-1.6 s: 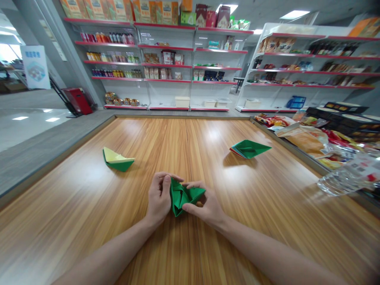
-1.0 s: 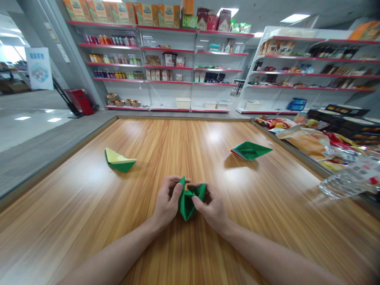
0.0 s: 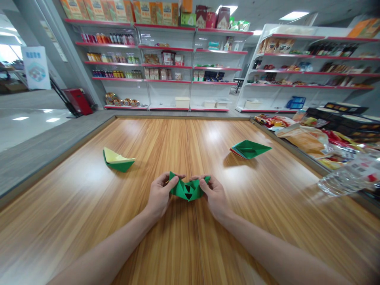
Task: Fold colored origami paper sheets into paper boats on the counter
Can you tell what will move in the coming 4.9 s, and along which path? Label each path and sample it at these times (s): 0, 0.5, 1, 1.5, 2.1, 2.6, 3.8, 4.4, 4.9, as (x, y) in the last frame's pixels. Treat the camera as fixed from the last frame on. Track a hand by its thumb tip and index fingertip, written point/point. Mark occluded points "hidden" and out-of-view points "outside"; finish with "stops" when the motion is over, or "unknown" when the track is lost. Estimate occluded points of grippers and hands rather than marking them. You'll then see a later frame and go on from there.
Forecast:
green paper boat: (189, 189) (182, 185) (187, 187) (185, 191) (188, 198) (190, 192) (194, 191) (188, 188) (186, 200)
left hand: (178, 178)/(180, 177) (170, 172)/(173, 170) (186, 191)/(182, 171) (193, 194)/(187, 187) (188, 188)/(188, 189) (183, 179)/(186, 180) (187, 190)/(192, 181) (189, 189)/(188, 191) (180, 178)/(174, 196)
right hand: (201, 181)/(200, 181) (197, 188)/(200, 188) (192, 194)/(194, 180) (187, 200)/(187, 188) (188, 193)/(188, 189) (196, 179)/(192, 184) (194, 186)/(192, 190) (189, 192)/(187, 195) (185, 207)/(196, 225)

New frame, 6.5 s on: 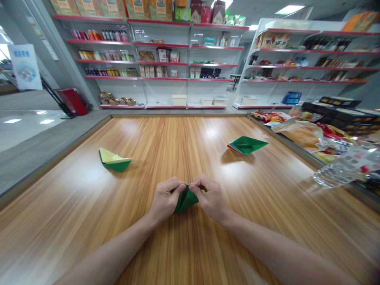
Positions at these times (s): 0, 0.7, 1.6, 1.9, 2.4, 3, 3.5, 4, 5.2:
green paper boat: (186, 199) (177, 193) (185, 194) (188, 201) (179, 191) (179, 191) (181, 193) (177, 205) (172, 194)
left hand: (185, 184)/(185, 194) (166, 171)/(170, 174) (187, 187)/(187, 190) (187, 190)/(184, 197) (185, 184)/(185, 189) (185, 191)/(185, 188) (182, 183)/(179, 188) (180, 179)/(173, 196) (168, 171)/(179, 169)
right hand: (192, 184)/(194, 192) (186, 196)/(182, 189) (188, 186)/(188, 189) (191, 190)/(192, 194) (183, 198)/(182, 176) (183, 198)/(177, 180) (183, 194)/(191, 209) (180, 200)/(189, 214) (215, 157)/(213, 158)

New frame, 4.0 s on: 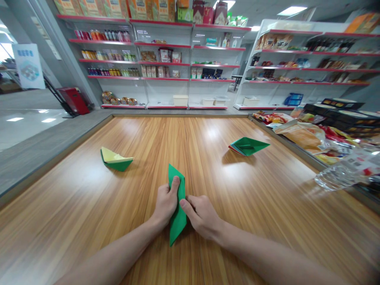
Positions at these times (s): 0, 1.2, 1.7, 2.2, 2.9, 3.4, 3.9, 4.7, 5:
green paper boat: (178, 205) (174, 194) (173, 186) (174, 186) (173, 185) (172, 187) (175, 190) (176, 198) (180, 211)
stack of multicolored paper boats: (248, 146) (248, 146) (241, 144) (204, 177) (199, 184) (196, 188) (200, 190) (191, 196) (192, 204)
left hand: (181, 179)/(174, 196) (170, 172)/(180, 169) (171, 171)/(179, 176) (170, 175)/(179, 172) (173, 170)/(177, 173) (171, 171)/(179, 173) (174, 174)/(180, 174) (176, 173)/(177, 166) (176, 177)/(180, 172)
right hand: (182, 200)/(190, 214) (217, 157)/(215, 159) (245, 145)/(243, 146) (203, 166)/(197, 164) unknown

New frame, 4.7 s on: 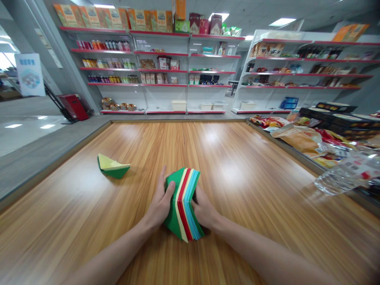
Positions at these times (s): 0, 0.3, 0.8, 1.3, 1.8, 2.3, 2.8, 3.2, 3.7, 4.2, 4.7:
green paper boat: (173, 207) (177, 221) (218, 164) hidden hidden hidden hidden hidden hidden hidden hidden
stack of multicolored paper boats: (188, 205) (189, 214) (230, 166) (243, 159) (241, 156) stops
pale yellow origami paper: (110, 163) (110, 163) (110, 163) (110, 163) (110, 163) (120, 163) (185, 186) (187, 194) (187, 198) (187, 193) (187, 198)
green paper boat: (115, 173) (115, 173) (115, 173) (115, 173) (115, 173) (130, 170) (179, 194) (181, 196) (175, 199) (138, 172) (135, 168)
left hand: (173, 180)/(174, 173) (172, 185)/(177, 178) (183, 194)/(186, 194) (179, 193)/(183, 194) (145, 172)/(140, 160) (136, 168)/(133, 166) (188, 212)/(192, 205) (176, 193)/(172, 172) (180, 195)/(181, 180) (140, 165)/(135, 165) (157, 176)/(153, 164)
right hand: (185, 197)/(181, 189) (181, 200)/(179, 190) (231, 160)/(233, 160) (241, 161)/(247, 158) (211, 172)/(210, 169) (204, 177)/(202, 176) (189, 187)/(188, 192) (188, 187)/(191, 198) (188, 188)/(192, 200) (191, 184)/(195, 195) (190, 188)/(195, 200)

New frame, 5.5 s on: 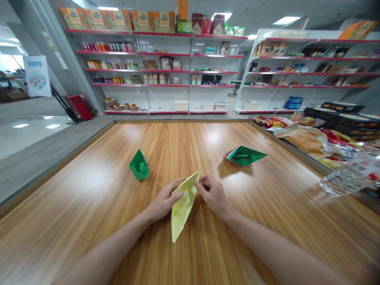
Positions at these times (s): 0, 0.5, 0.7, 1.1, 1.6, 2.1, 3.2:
left hand: (184, 191)/(189, 180) (189, 206)/(189, 185) (189, 205)/(188, 186) (182, 199)/(190, 188) (178, 184)/(187, 190) (185, 191)/(190, 186) (185, 195)/(192, 186)
right hand: (196, 183)/(199, 186) (196, 185)/(199, 195) (196, 186)/(200, 195) (202, 190)/(210, 197) (199, 186)/(201, 192) (199, 181)/(196, 189) (185, 211)/(183, 197)

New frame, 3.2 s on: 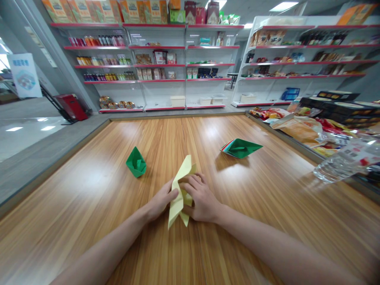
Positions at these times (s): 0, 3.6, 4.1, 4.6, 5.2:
pale yellow origami paper: (182, 192) (177, 199) (192, 174) (190, 172) (175, 164)
right hand: (182, 204)/(179, 191) (188, 185)/(186, 180) (199, 173)/(199, 167) (203, 167)/(198, 174) (201, 171)/(201, 166)

